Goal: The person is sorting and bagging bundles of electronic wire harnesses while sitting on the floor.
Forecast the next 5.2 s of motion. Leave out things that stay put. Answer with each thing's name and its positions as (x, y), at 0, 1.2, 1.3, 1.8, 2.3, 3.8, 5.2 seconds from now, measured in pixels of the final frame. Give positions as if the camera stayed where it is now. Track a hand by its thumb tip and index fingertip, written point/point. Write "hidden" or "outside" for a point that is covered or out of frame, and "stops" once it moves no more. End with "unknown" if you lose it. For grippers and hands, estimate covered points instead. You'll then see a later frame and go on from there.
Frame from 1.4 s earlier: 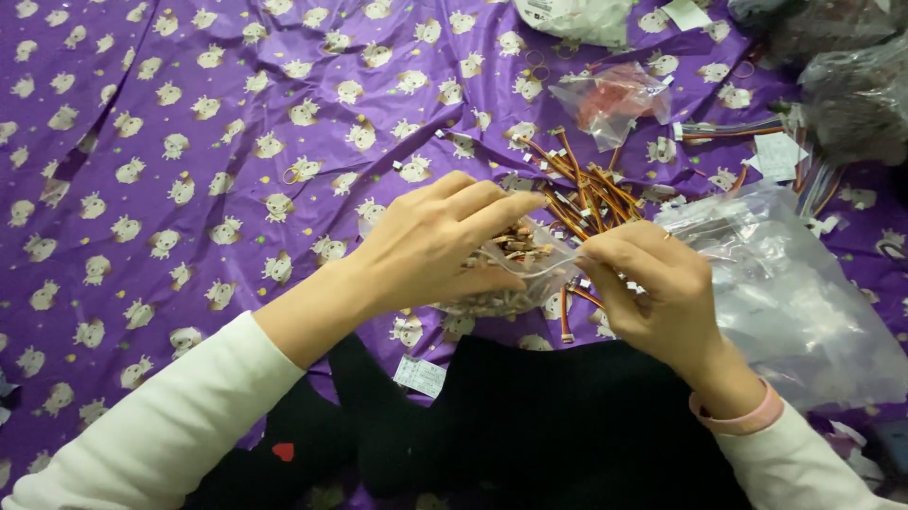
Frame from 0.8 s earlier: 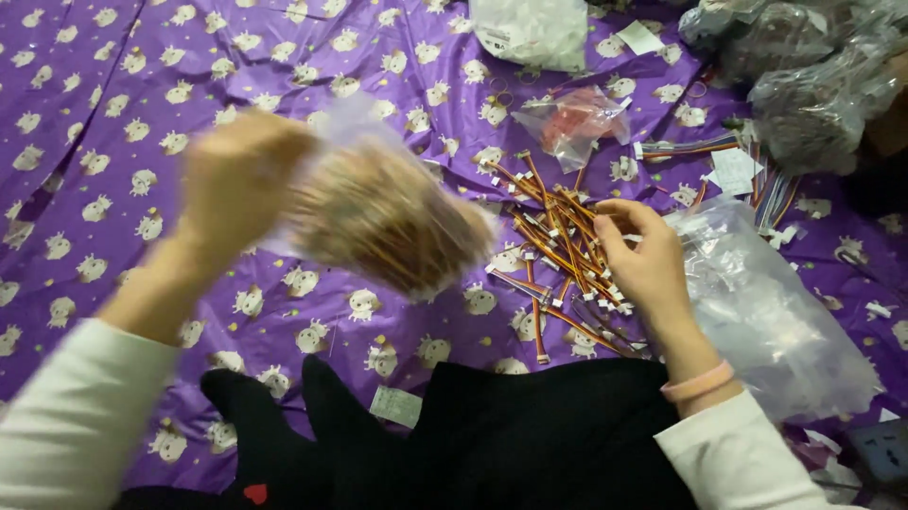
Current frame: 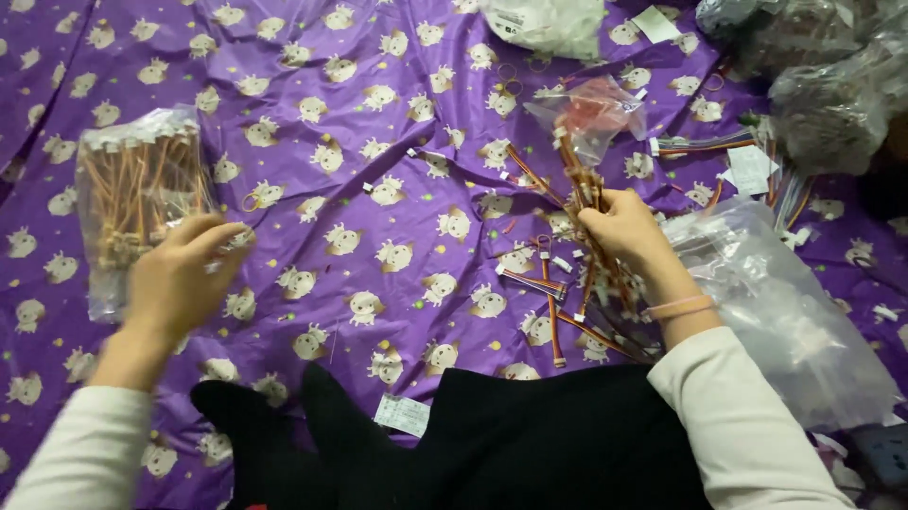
bunch of orange wire harnesses: (596, 234) (459, 304) (443, 294) (371, 257) (423, 303) (454, 337) (454, 337)
left hand: (248, 247)/(247, 233) (475, 309)/(485, 290) (454, 292)/(462, 286) (405, 244)/(396, 272) (445, 325)/(442, 316) (344, 290)/(345, 282) (430, 298)/(435, 295)
right hand: (585, 219)/(581, 219) (459, 270)/(448, 243) (497, 225)/(484, 208) (506, 215)/(497, 210) (469, 289)/(464, 279) (598, 272)/(560, 243) (485, 286)/(478, 303)

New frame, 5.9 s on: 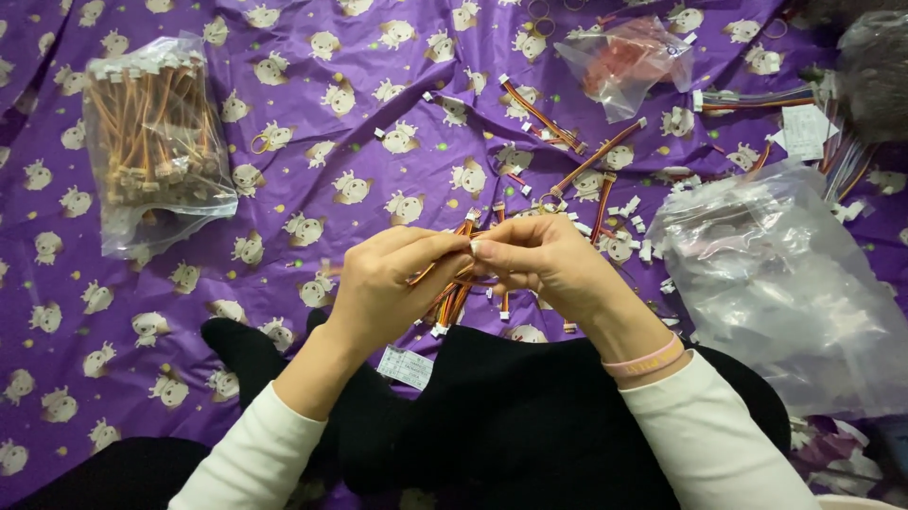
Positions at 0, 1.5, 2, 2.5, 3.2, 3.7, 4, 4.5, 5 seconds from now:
clear zip bag filled with wire harnesses: (159, 146) (159, 146) (159, 146) (159, 146) (159, 146) (159, 146) (145, 138) (144, 131) (141, 128)
single orange wire harness: (426, 269) (462, 254) (457, 327) (492, 339) (167, 245) (182, 211) (190, 210) (178, 202) (184, 209)
left hand: (461, 251)/(467, 244) (456, 257)/(458, 244) (437, 260)/(453, 244) (446, 267)/(453, 262) (171, 261)/(176, 252) (175, 230)/(179, 214) (189, 231)/(191, 213) (177, 226)/(176, 207) (183, 235)/(182, 217)
right hand: (482, 247)/(473, 244) (464, 247)/(463, 233) (467, 262)/(456, 242) (468, 265)/(458, 249) (246, 219)/(242, 180) (194, 172)/(192, 169) (199, 189)/(193, 174) (192, 189)/(188, 166) (201, 178)/(204, 176)

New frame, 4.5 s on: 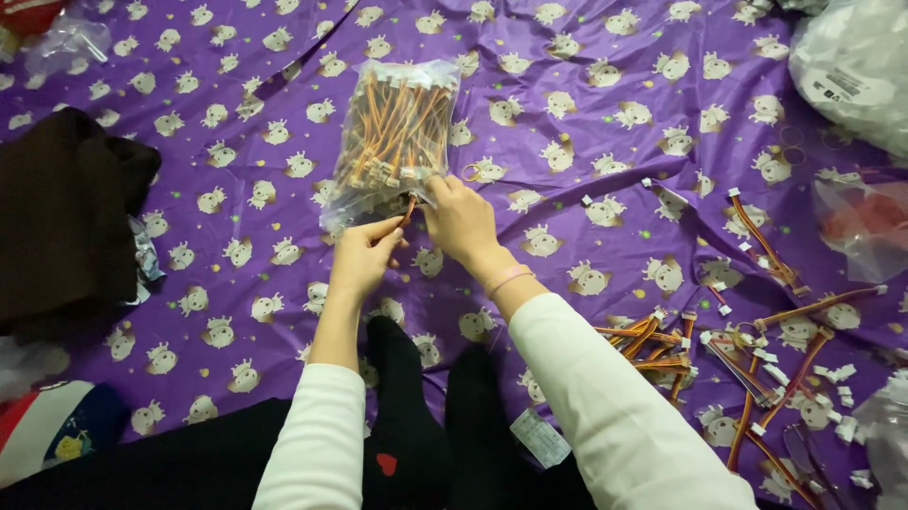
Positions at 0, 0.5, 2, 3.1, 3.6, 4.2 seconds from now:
clear zip bag filled with wire harnesses: (394, 144) (399, 144) (418, 165) (424, 179) stops
bunch of orange wire harnesses: (645, 347) (645, 347) (645, 347) (650, 315) (658, 329) (689, 325)
single orange wire harness: (820, 306) (820, 306) (820, 306) (820, 306) (798, 313) hidden
left hand: (399, 236)/(402, 218) (399, 245)/(404, 229) (470, 231)/(453, 218) (679, 338)/(664, 334) (674, 332)/(673, 325) (685, 328)/(696, 307)
right hand: (424, 210)/(431, 190) (436, 203)/(439, 203) (523, 239)/(526, 242) (716, 374)/(718, 366) (823, 341)/(825, 307) (801, 266)/(808, 256)

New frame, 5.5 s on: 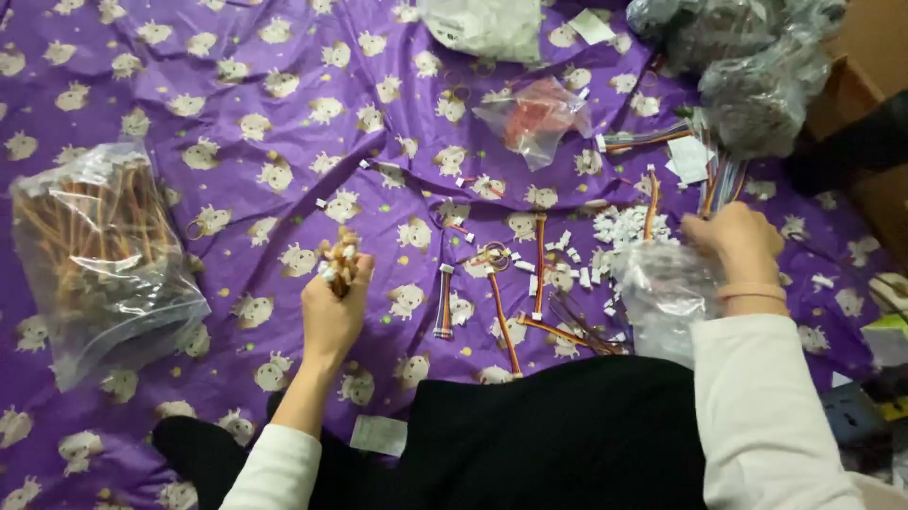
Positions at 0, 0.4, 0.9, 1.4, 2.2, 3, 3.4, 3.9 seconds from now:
bunch of orange wire harnesses: (340, 269) (544, 240) (559, 211) (474, 223) (322, 267) (202, 234) (121, 227) (106, 224)
empty clear plastic bag: (674, 297) (747, 323) stops
left hand: (367, 264)/(369, 271) (527, 266)/(521, 253) (533, 243)/(520, 229) (480, 241)/(480, 246) (364, 267)/(366, 253) (242, 233)/(244, 256) (154, 254)/(134, 244) (104, 252)/(104, 247)
right hand: (684, 220)/(713, 229) (698, 174)/(702, 178) (558, 323)/(563, 315) (505, 318)/(521, 310) (508, 293)/(533, 261) (665, 116)/(654, 84) (606, 84)/(622, 50) (480, 278)/(469, 252)

